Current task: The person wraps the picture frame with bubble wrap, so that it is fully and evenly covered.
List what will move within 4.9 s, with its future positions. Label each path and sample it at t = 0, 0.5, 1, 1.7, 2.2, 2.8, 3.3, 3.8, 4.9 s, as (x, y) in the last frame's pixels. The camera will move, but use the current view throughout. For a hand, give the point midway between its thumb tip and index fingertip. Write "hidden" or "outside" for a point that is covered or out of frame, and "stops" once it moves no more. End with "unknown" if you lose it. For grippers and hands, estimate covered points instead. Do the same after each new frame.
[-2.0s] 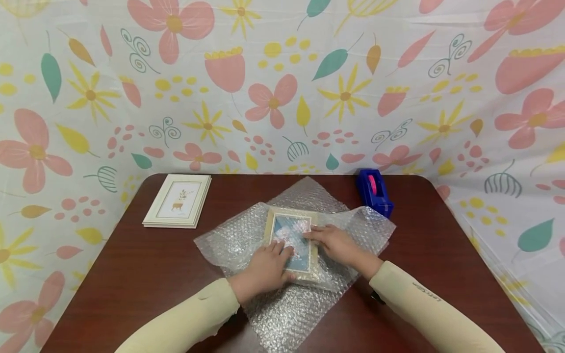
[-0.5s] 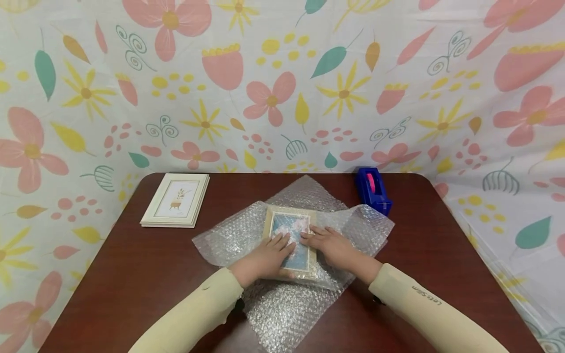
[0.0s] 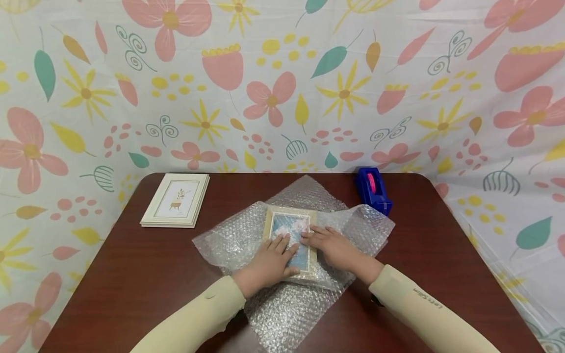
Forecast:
clear bubble wrap sheet: (291, 243) (291, 244) (291, 243) (291, 243) (292, 243) (292, 242) (287, 241) (282, 240) (279, 240)
right hand: (321, 242) (371, 216) (362, 222) (370, 213) unknown

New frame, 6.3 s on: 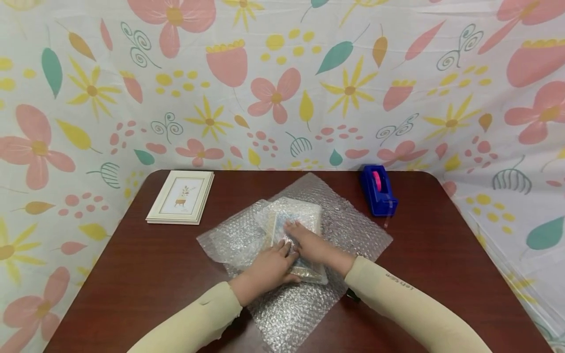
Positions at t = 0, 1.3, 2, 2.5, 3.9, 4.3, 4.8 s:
left hand: (308, 266) (262, 272) (243, 259) (251, 250) (236, 214) (274, 213) (290, 221)

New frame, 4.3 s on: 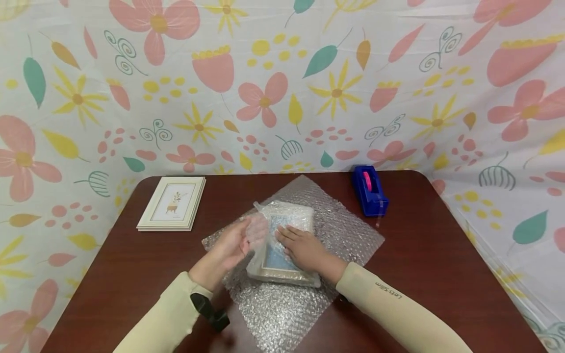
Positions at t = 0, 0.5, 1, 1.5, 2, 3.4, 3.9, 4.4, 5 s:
left hand: (265, 217) (282, 224) (287, 230) (298, 242) (301, 245) (306, 254) (272, 219) (269, 205) (271, 203)
right hand: (289, 242) (293, 234) (292, 232) (298, 231) (304, 228) (299, 233) stops

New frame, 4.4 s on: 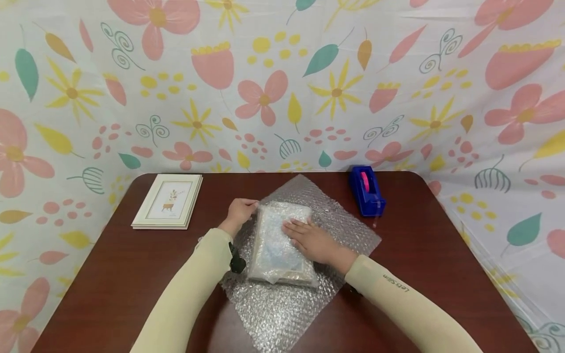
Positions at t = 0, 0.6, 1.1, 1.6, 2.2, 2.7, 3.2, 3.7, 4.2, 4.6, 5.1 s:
left hand: (266, 204) (269, 202) (268, 199) (275, 203) (277, 206) (292, 260) (300, 262) (305, 264) (308, 270) (307, 270) unknown

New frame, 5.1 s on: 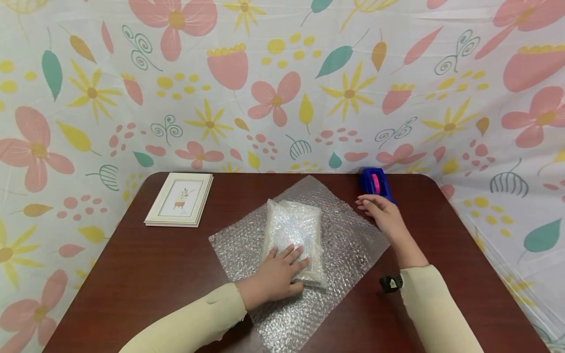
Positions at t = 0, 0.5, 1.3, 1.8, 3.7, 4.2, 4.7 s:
small piece of clear tape: hidden hidden (386, 226) (386, 219) stops
right hand: (370, 199) (390, 201) (402, 208) stops

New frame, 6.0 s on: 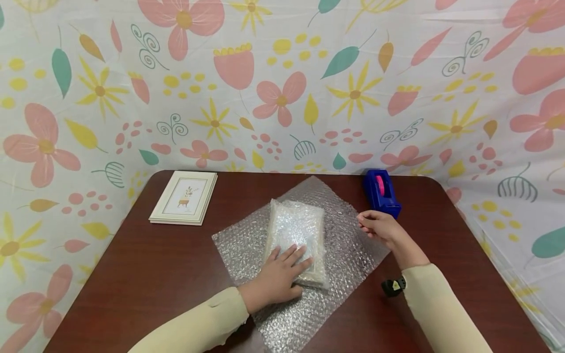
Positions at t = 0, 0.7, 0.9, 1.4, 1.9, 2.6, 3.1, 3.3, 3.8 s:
small piece of clear tape: (358, 220) (322, 218) (314, 220) (299, 224) (294, 226) (290, 229) stops
right hand: (364, 218) (331, 217) (324, 218) (310, 223) (303, 225) (299, 228) stops

